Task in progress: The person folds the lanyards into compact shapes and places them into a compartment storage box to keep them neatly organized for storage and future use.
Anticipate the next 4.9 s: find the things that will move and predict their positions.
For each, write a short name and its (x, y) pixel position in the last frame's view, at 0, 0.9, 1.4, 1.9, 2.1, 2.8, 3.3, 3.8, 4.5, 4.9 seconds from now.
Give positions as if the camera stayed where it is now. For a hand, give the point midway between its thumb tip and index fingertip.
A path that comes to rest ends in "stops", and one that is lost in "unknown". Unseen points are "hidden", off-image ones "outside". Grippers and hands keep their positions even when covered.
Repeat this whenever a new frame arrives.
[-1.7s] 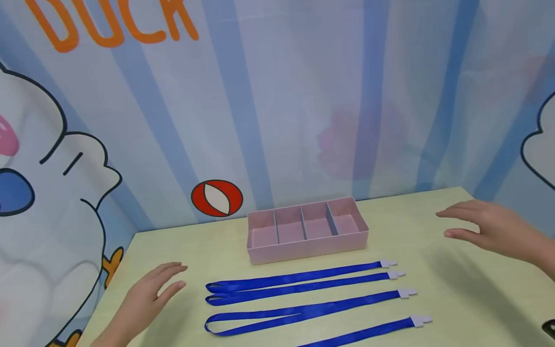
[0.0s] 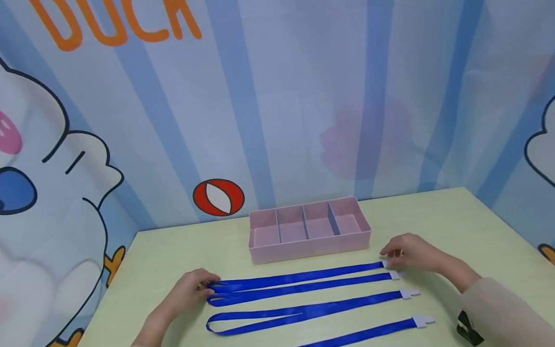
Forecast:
blue lanyard with white clip: (301, 277) (301, 277) (301, 277) (302, 272) (303, 271) (310, 259) (316, 268) (319, 277) (322, 287) (323, 279)
left hand: (222, 277) (222, 279) (221, 280) (220, 277) (220, 276) (221, 266) (235, 255) (257, 246) (290, 245) (307, 245)
right hand: (374, 253) (369, 257) (371, 259) (380, 252) (384, 250) (391, 233) (387, 226) (369, 225) (337, 235) (320, 240)

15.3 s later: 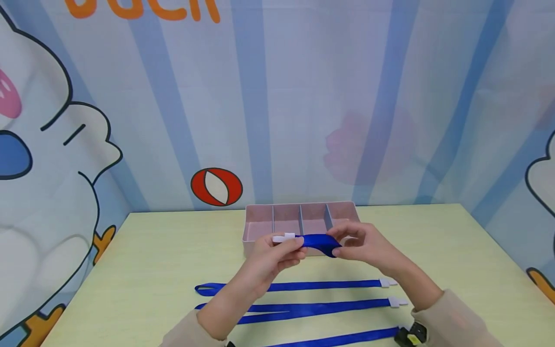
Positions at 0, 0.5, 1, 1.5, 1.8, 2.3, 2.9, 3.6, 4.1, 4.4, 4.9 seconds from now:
right hand: (324, 238) (328, 238) (335, 232) (328, 240) (330, 239) (333, 226) (328, 230) (325, 232) (317, 230) (318, 231) (314, 237)

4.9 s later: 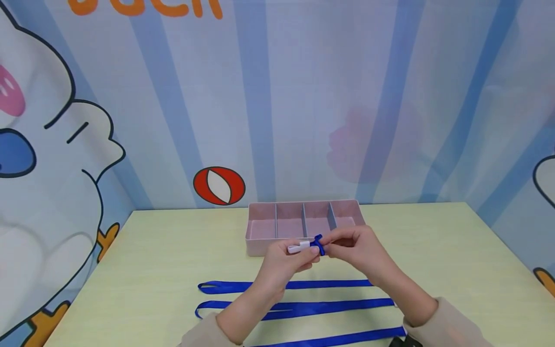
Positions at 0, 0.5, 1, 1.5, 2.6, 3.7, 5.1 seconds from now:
blue lanyard with white clip: (316, 245) (314, 245) (318, 247) (316, 245) (314, 252) (294, 231) (268, 216)
left hand: (313, 239) (313, 240) (312, 241) (308, 240) (308, 250) (288, 230) (266, 217)
right hand: (317, 240) (314, 241) (319, 231) (320, 234) (315, 239) (357, 205) (356, 217)

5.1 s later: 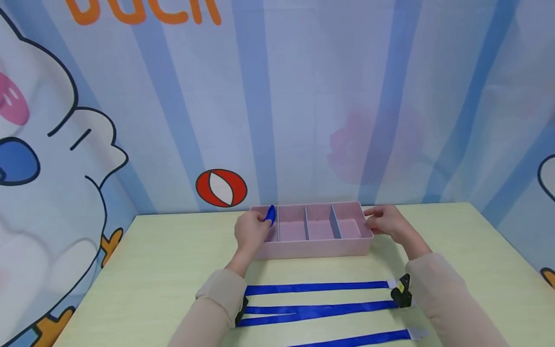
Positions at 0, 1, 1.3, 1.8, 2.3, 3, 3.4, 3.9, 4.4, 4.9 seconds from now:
blue lanyard with white clip: (271, 216) (274, 226) (275, 226) (269, 231) stops
blue lanyard with white clip: (304, 287) (304, 287) (304, 287) (304, 287) (304, 287) (304, 287) (302, 290) (303, 287) (306, 273) (312, 264)
left hand: (269, 218) (270, 223) (269, 222) (275, 213) (239, 228) (226, 282) (229, 283) (223, 281) (222, 270) (221, 263)
right hand: (357, 215) (356, 216) (357, 216) (359, 214) (368, 241) (380, 273) (373, 276) (374, 280) (384, 265) (397, 251)

